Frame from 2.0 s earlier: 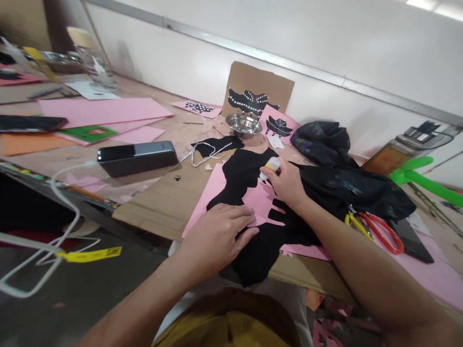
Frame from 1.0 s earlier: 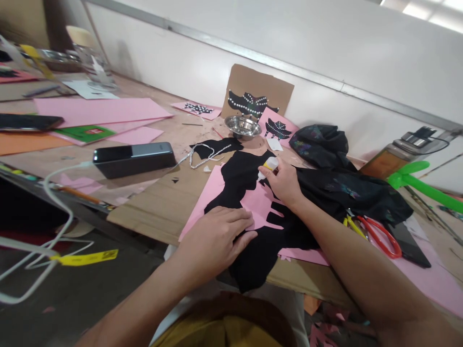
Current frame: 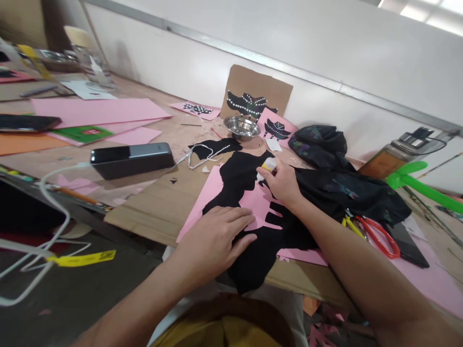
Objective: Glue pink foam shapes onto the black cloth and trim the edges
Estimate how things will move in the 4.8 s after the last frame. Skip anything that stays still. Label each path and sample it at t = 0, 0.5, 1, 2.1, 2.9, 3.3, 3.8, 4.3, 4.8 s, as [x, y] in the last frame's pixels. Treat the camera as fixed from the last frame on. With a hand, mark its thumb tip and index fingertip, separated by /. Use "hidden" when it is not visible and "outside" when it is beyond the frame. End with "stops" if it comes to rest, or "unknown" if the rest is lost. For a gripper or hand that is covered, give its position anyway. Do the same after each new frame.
small white glue bottle with yellow label: [268, 167] [267, 169] [268, 169] [272, 171] stops
left hand: [255, 235]/[258, 223] [257, 238]/[260, 223] [257, 237]/[260, 223] [257, 237]/[258, 224] [269, 243]/[263, 219] [268, 240]/[263, 219] stops
right hand: [259, 168]/[271, 173] [258, 171]/[270, 176] [260, 171]/[272, 177] [263, 173]/[276, 178] [268, 173]/[279, 178] stops

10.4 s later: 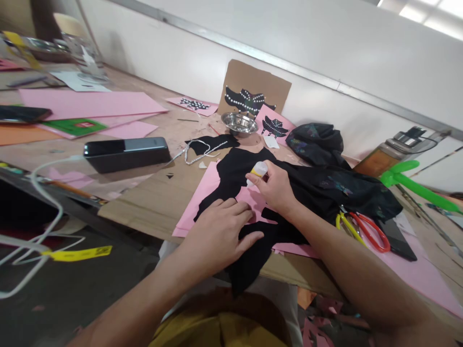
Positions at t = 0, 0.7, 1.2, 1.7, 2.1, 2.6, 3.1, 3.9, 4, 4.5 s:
small white glue bottle with yellow label: [258, 172] [266, 175] [265, 172] [277, 173] [273, 172] [279, 175] [279, 175] [276, 173] [276, 174] [270, 172]
right hand: [247, 174]/[263, 179] [256, 177]/[271, 183] [254, 175]/[269, 181] [266, 175]/[277, 181] [263, 175]/[274, 181] [270, 177]/[282, 183] [270, 176]/[282, 182] [267, 175]/[279, 181] [266, 175]/[277, 181] [261, 175]/[274, 181]

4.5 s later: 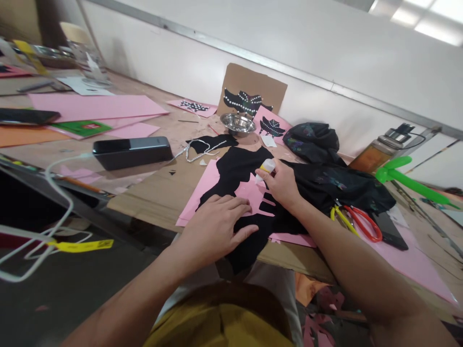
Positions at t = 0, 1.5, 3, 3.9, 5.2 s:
small white glue bottle with yellow label: [266, 168] [261, 174] [258, 179] [246, 177] [255, 169]
left hand: [259, 227]/[254, 214] [254, 236]/[249, 216] [249, 235]/[247, 217] stops
right hand: [258, 170]/[270, 176] [248, 177]/[262, 182] [246, 182]/[261, 187] [234, 182]/[252, 185] [244, 170]/[259, 175]

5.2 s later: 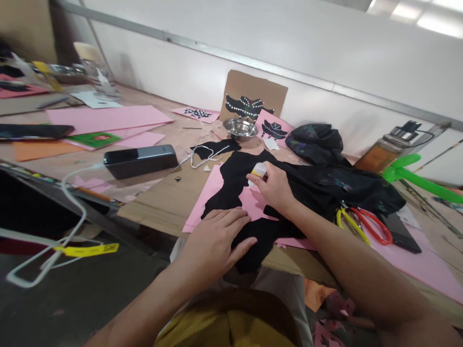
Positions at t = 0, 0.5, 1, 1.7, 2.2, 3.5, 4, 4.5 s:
small white glue bottle with yellow label: [258, 173] [259, 171] [267, 170] [277, 173] [278, 173] [279, 177] [281, 178] [289, 180]
right hand: [247, 174]/[262, 179] [248, 173]/[263, 178] [258, 173]/[270, 178] [269, 175]/[279, 180] [270, 175]/[281, 180] [269, 179]/[281, 184] [272, 180]/[285, 185] [279, 182]/[291, 189]

